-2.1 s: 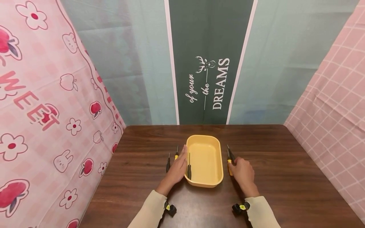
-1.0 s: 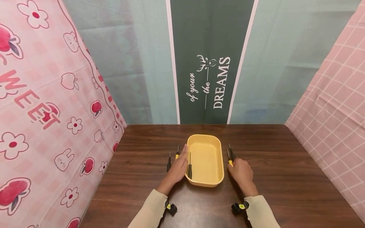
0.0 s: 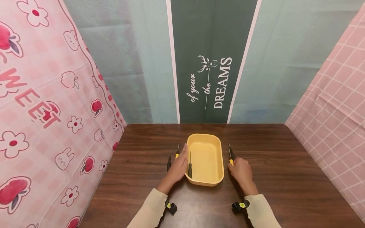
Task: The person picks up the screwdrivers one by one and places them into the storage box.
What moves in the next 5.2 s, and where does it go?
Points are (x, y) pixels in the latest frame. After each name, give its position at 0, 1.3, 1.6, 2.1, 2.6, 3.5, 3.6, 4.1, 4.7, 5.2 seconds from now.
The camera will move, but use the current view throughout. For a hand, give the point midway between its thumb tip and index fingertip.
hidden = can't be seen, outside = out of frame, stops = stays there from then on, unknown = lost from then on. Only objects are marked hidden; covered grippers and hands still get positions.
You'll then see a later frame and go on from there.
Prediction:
yellow-handled screwdriver: (232, 161) (233, 157) (234, 157) (234, 155) (233, 154) (231, 152) (231, 152) (228, 152) (224, 153) (222, 155)
right hand: (238, 168) (240, 162) (240, 162) (240, 160) (240, 158) unknown

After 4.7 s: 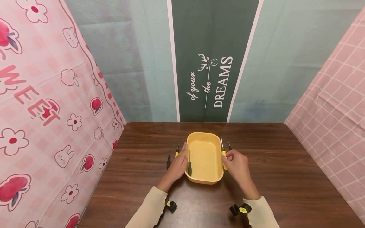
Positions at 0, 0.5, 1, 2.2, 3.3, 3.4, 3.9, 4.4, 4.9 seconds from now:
yellow-handled screwdriver: (224, 153) (221, 155) (219, 157) (213, 156) (208, 157) (208, 157) (206, 157) (204, 158) (201, 157)
right hand: (229, 159) (227, 160) (224, 162) (218, 161) (213, 163) (213, 163) (211, 164) (208, 163) (205, 163)

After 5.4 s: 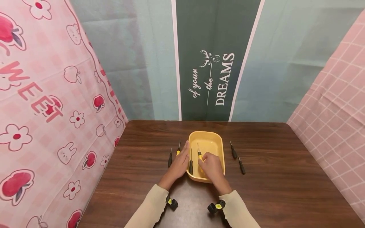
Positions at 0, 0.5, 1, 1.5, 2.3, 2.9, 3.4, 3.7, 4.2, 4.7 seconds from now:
yellow-handled screwdriver: (200, 157) (199, 157) (199, 160) (199, 162) (197, 162) stops
right hand: (205, 162) (204, 163) (204, 165) (204, 167) (203, 169) (202, 169) stops

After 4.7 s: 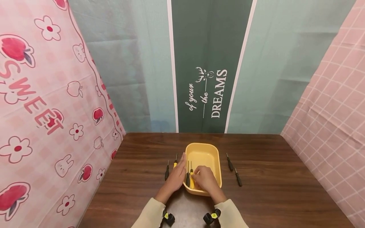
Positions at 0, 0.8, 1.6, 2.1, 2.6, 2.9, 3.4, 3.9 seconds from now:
right hand: (197, 178) (201, 173) (207, 169) (211, 168) (215, 169) (217, 169) (220, 168) (222, 169)

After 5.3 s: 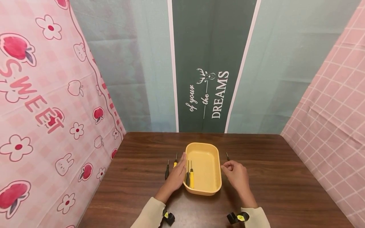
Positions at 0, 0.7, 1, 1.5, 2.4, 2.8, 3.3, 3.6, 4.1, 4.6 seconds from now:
right hand: (228, 168) (231, 170) (232, 172) (235, 173) (239, 175) (241, 175) (242, 176) (243, 178) (243, 177) (240, 174)

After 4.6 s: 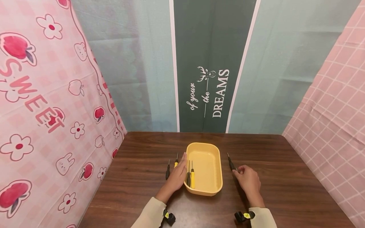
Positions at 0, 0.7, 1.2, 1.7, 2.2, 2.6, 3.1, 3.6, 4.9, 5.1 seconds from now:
black-handled screwdriver: (239, 175) (240, 175) (240, 176) (240, 177) (240, 176) (240, 175) (239, 174) (235, 172) (232, 172) (231, 171)

